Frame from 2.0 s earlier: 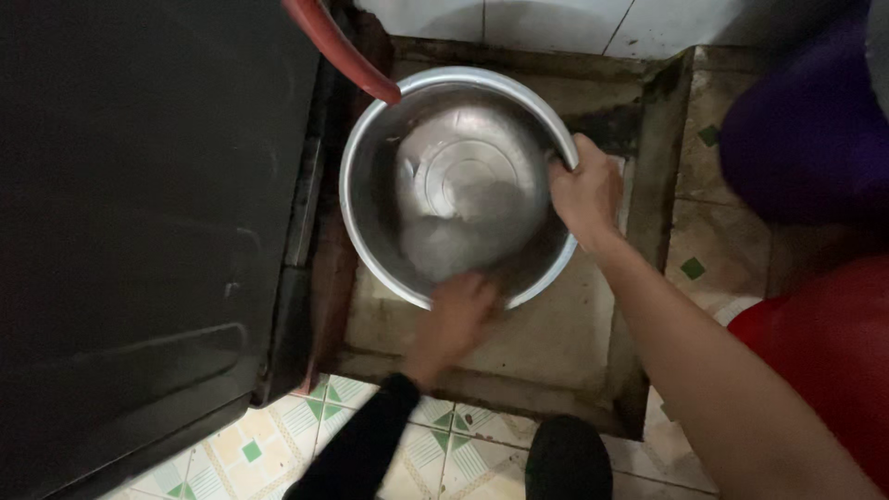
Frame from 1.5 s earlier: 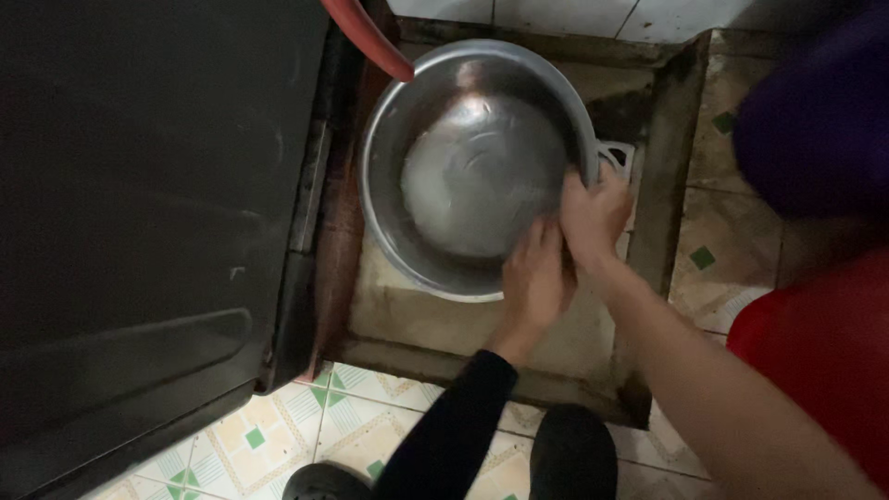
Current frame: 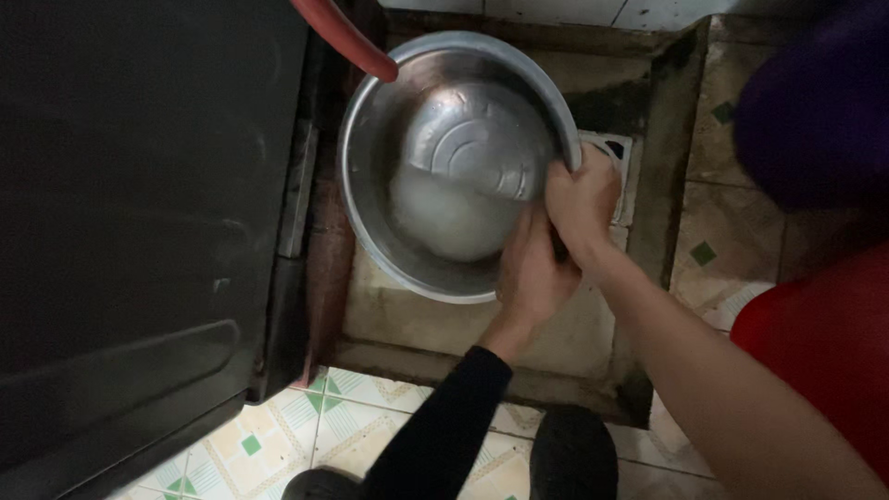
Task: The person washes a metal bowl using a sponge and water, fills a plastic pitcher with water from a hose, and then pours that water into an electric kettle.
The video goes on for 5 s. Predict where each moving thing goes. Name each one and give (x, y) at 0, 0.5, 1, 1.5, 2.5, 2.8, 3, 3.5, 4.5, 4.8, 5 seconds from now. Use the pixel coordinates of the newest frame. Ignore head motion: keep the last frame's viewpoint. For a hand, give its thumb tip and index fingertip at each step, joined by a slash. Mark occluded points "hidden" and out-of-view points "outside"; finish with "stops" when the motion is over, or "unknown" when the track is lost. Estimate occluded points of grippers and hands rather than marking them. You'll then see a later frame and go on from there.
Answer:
stainless steel bowl: (460, 168) (472, 160) (476, 149) (474, 149) (477, 150) (478, 149) (479, 148) (485, 149) (481, 173) (485, 169) (473, 161)
brown scrubbing pad: (550, 250) (410, 263) (495, 271) (484, 232) (549, 188) (393, 201) (510, 237) (431, 245) (557, 252) (497, 271) (404, 252)
left hand: (575, 257)/(557, 217) (442, 294)/(453, 264) (500, 282)/(507, 250) (499, 244)/(495, 227) (566, 199)/(573, 197) (433, 234)/(430, 212) (525, 240)/(528, 228) (447, 277)/(456, 252) (588, 277)/(575, 213) (512, 308)/(514, 275) (441, 286)/(445, 250)
right hand: (564, 161)/(563, 163) (556, 138)/(565, 154) (579, 146)/(572, 132) (582, 148)/(579, 128) (579, 133)/(578, 134) (583, 133)/(580, 142) (583, 128)/(585, 134) (581, 117)/(587, 143) (585, 163)/(580, 162) (590, 154)/(579, 145) (565, 141)/(578, 155)

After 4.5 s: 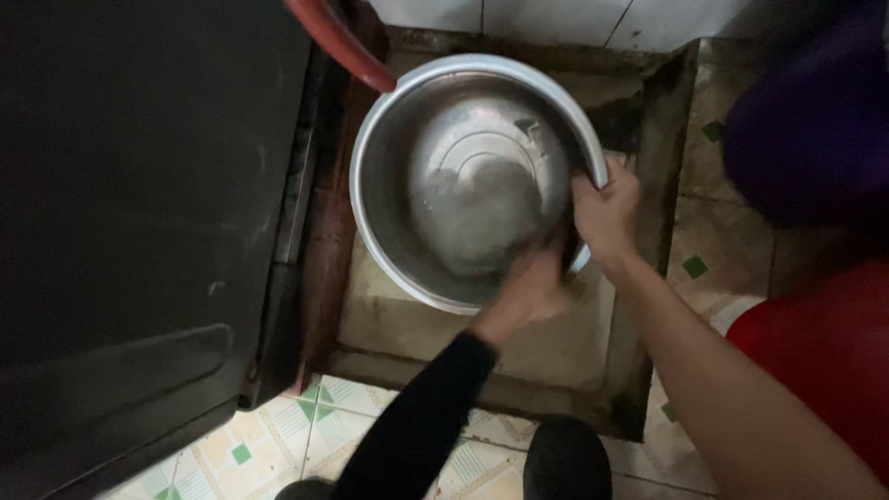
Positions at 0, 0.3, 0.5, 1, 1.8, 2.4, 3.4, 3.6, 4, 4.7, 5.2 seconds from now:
stainless steel bowl: (478, 185) (482, 181) (471, 172) (479, 172) (564, 194) (613, 202) (529, 141) (489, 179) (510, 213) (521, 236) (538, 230)
brown scrubbing pad: (553, 264) (492, 282) (400, 261) (488, 281) (407, 207) (456, 204) hidden hidden hidden hidden hidden
left hand: (583, 289)/(570, 226) (508, 320)/(510, 286) (436, 296)/(441, 260) (505, 305)/(517, 272) (437, 204)/(434, 199) (455, 206)/(452, 137) unknown
right hand: (580, 177)/(575, 175) (585, 168)/(574, 159) (561, 155)/(574, 169) (571, 164)/(569, 159) (617, 242)/(615, 231) (733, 211)/(747, 189) (710, 95)/(727, 99) (619, 162)/(633, 162) (636, 206)/(641, 211) (622, 237)/(623, 228) (644, 222)/(648, 208)

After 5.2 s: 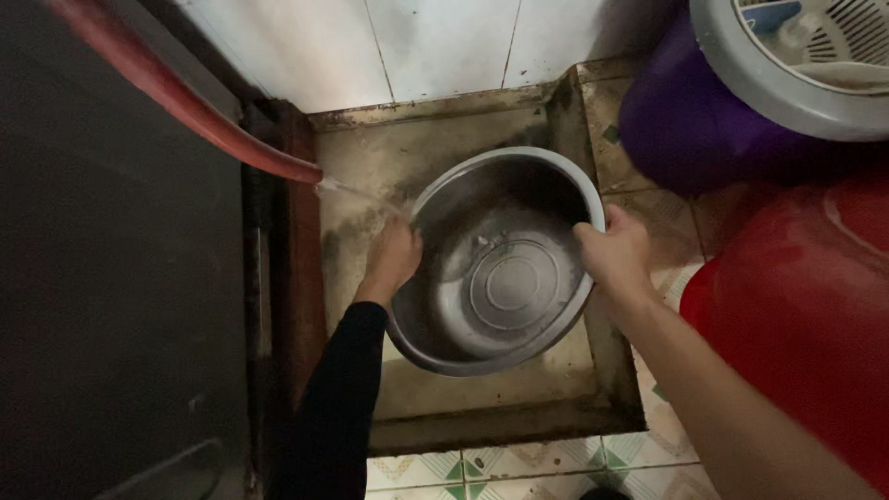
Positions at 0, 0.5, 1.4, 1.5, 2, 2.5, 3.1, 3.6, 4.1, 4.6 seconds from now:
stainless steel bowl: (495, 261) (501, 261) (506, 254) (501, 261) (497, 265) (487, 285) (469, 288) (405, 282) (419, 274) (444, 241)
red rubber hose: (187, 108) (187, 108) (187, 108) (187, 108) (187, 108) (187, 108) (187, 108) (214, 114) (210, 101) (199, 128)
left hand: (418, 229)/(406, 225) (413, 242)/(385, 227) (421, 311)/(415, 295) (420, 319)/(415, 316) (417, 327)/(414, 324) (405, 343)/(400, 341) (389, 352)/(383, 350) (290, 131)/(285, 143) (275, 124)/(259, 140) (208, 99)/(15, 51)
right hand: (579, 231)/(580, 217) (578, 220)/(603, 212) (540, 327)/(555, 318) (537, 343)/(543, 330) (539, 347)/(555, 324) (547, 355)/(574, 337) (539, 335)/(564, 304) (409, 197)/(411, 165) (444, 193)/(458, 183) (546, 256)/(540, 246)

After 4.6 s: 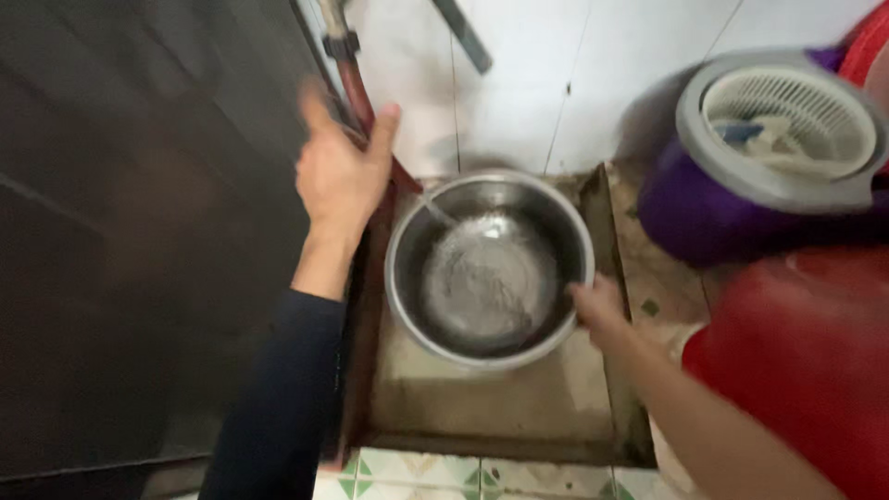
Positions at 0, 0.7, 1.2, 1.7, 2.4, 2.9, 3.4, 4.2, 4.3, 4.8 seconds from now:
stainless steel bowl: (489, 268) (504, 255) (492, 311) (497, 291) (499, 277) (564, 199) outside outside outside outside
left hand: (393, 117)/(310, 91) (386, 189)/(334, 158) (405, 283)/(397, 279) (413, 314)/(410, 296) (395, 320)/(394, 315) (437, 266)/(434, 177) outside outside outside (611, 276)/(613, 258)
right hand: (570, 287)/(567, 282) (588, 273)/(587, 264) (585, 293)/(591, 317) (587, 297)/(605, 292) (585, 320)/(583, 314) (676, 232)/(693, 219) outside outside outside (583, 201)/(575, 225)

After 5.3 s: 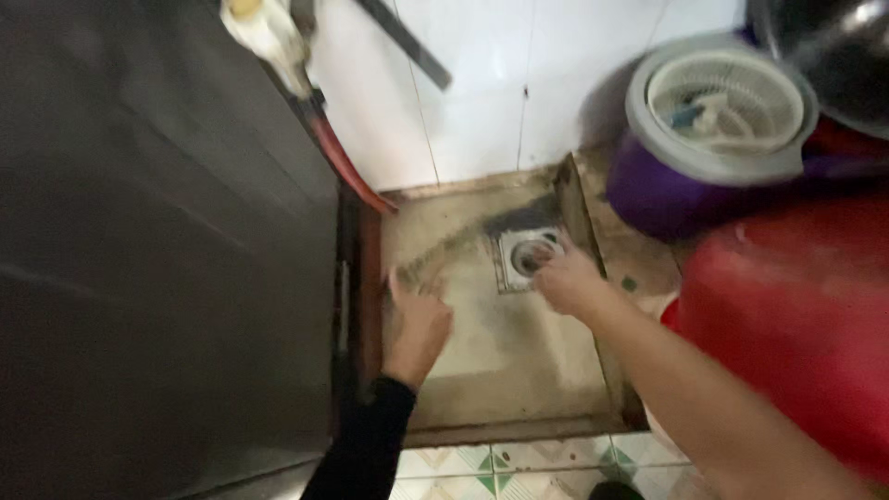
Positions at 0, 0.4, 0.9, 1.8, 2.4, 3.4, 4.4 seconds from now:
left hand: (448, 301)/(446, 287) (580, 209)/(571, 192) unknown
right hand: (525, 277)/(544, 236) (532, 118)/(526, 138) unknown

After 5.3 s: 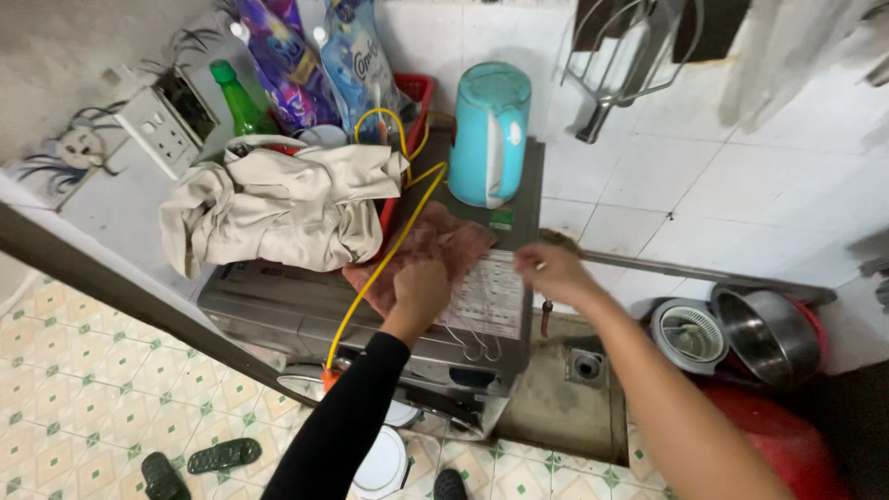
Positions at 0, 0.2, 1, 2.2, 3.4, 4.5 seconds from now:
wire clothes hangers: (468, 331) (479, 326) (637, 255) hidden hidden hidden
pink cloth: (428, 257) (418, 258) (408, 266) (408, 266) (408, 266) (423, 285)
turquoise electric kettle: (489, 135) (489, 135) (489, 135) (489, 135) (489, 135) (496, 182)
left hand: (443, 277)/(429, 241) (436, 258)/(437, 219) (573, 218)/(590, 173) unknown
right hand: (513, 265)/(517, 255) (482, 295)/(494, 282) (646, 229)/(627, 229) outside (558, 53)/(546, 66) (477, 221)/(491, 223)

